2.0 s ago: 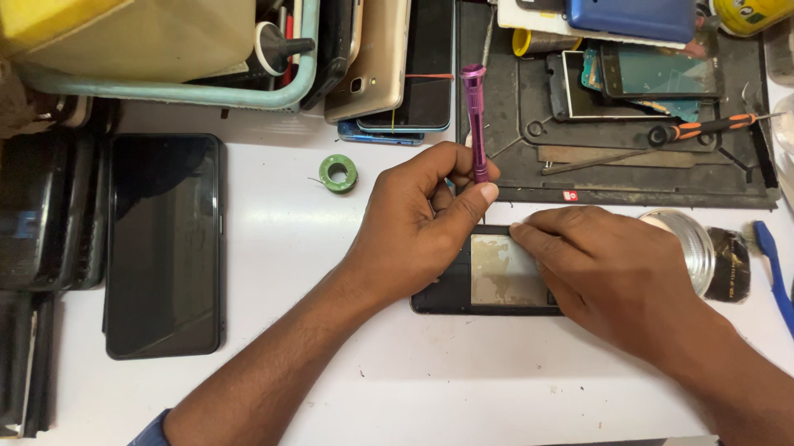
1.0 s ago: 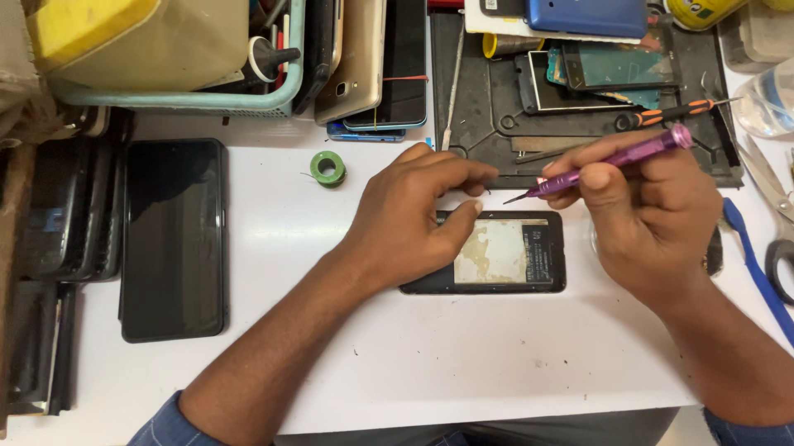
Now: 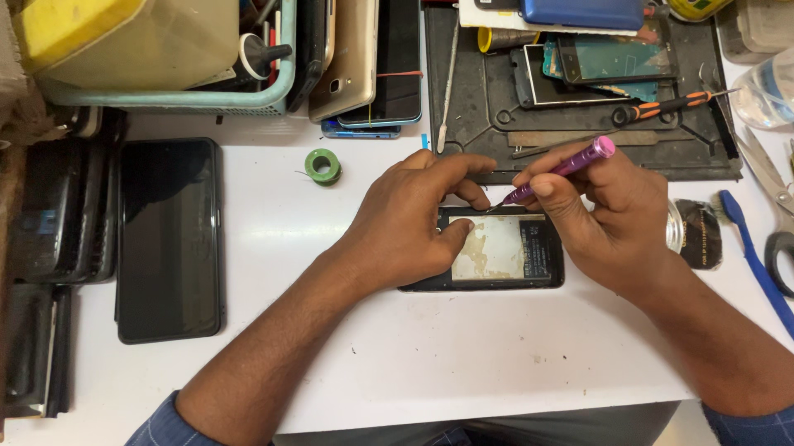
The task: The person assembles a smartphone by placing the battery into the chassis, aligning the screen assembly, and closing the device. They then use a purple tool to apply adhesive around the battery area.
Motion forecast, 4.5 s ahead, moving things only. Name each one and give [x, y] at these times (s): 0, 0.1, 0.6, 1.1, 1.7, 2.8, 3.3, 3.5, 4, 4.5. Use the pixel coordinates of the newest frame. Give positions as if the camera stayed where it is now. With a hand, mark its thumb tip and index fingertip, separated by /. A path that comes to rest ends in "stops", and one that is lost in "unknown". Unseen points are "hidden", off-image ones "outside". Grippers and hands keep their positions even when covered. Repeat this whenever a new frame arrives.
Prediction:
purple precision screwdriver: [556, 173] [554, 172] [554, 159] [538, 189] [512, 150] stops
left hand: [463, 232]/[487, 168] [463, 232]/[487, 168] [463, 231]/[490, 168] [485, 227]/[497, 171] [499, 198]/[496, 180] [505, 196]/[503, 184] stops
right hand: [537, 182]/[535, 175] [537, 180]/[535, 173] [527, 167]/[537, 160] [488, 195]/[529, 202] [500, 168]/[512, 153] [506, 175]/[518, 152] [517, 179]/[516, 153] [495, 174]/[516, 155] [504, 184]/[509, 159] [506, 179]/[505, 164]

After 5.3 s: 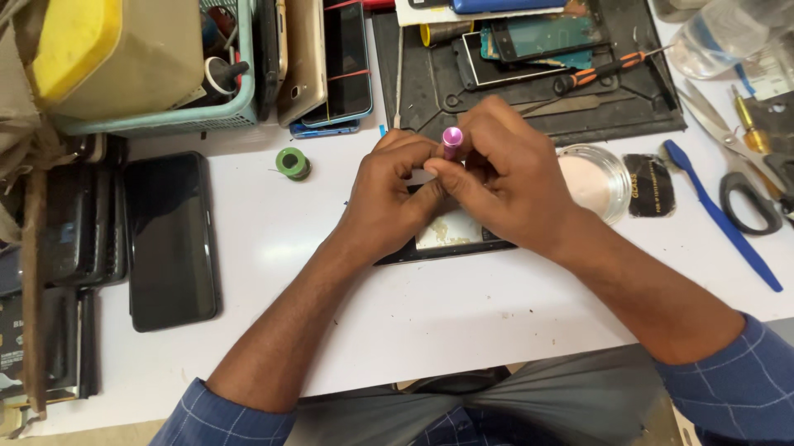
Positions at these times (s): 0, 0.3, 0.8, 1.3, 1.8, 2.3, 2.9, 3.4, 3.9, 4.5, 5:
purple precision screwdriver: [450, 151] [454, 135] [448, 128] [444, 131] [446, 132] [442, 131] [437, 108] [442, 100] [452, 103] stops
round metal tin: [589, 183] [589, 183] [580, 205] [583, 207] [575, 203] stops
black smartphone with open back: [444, 227] [445, 219] [447, 218] [447, 218] [447, 218] [447, 218] [447, 218] [446, 216] [447, 216] [448, 216] [448, 207]
left hand: [454, 181]/[452, 164] [467, 175]/[463, 162] [465, 169]/[462, 157] [461, 171]/[459, 159] [462, 172]/[460, 159] [458, 171]/[456, 159] [459, 155]/[459, 143] [463, 149]/[462, 133] [468, 152]/[465, 140] [468, 152]/[466, 142] [468, 152]/[464, 134]
right hand: [433, 167]/[458, 155] [586, 148]/[580, 118] [557, 241]/[591, 153] [570, 204]/[569, 178] [558, 197]/[559, 185] [542, 200]/[544, 193] [538, 223]/[543, 211] [474, 250]/[472, 243] [477, 252]/[475, 238] [486, 261]/[472, 248] [485, 245]/[476, 228]

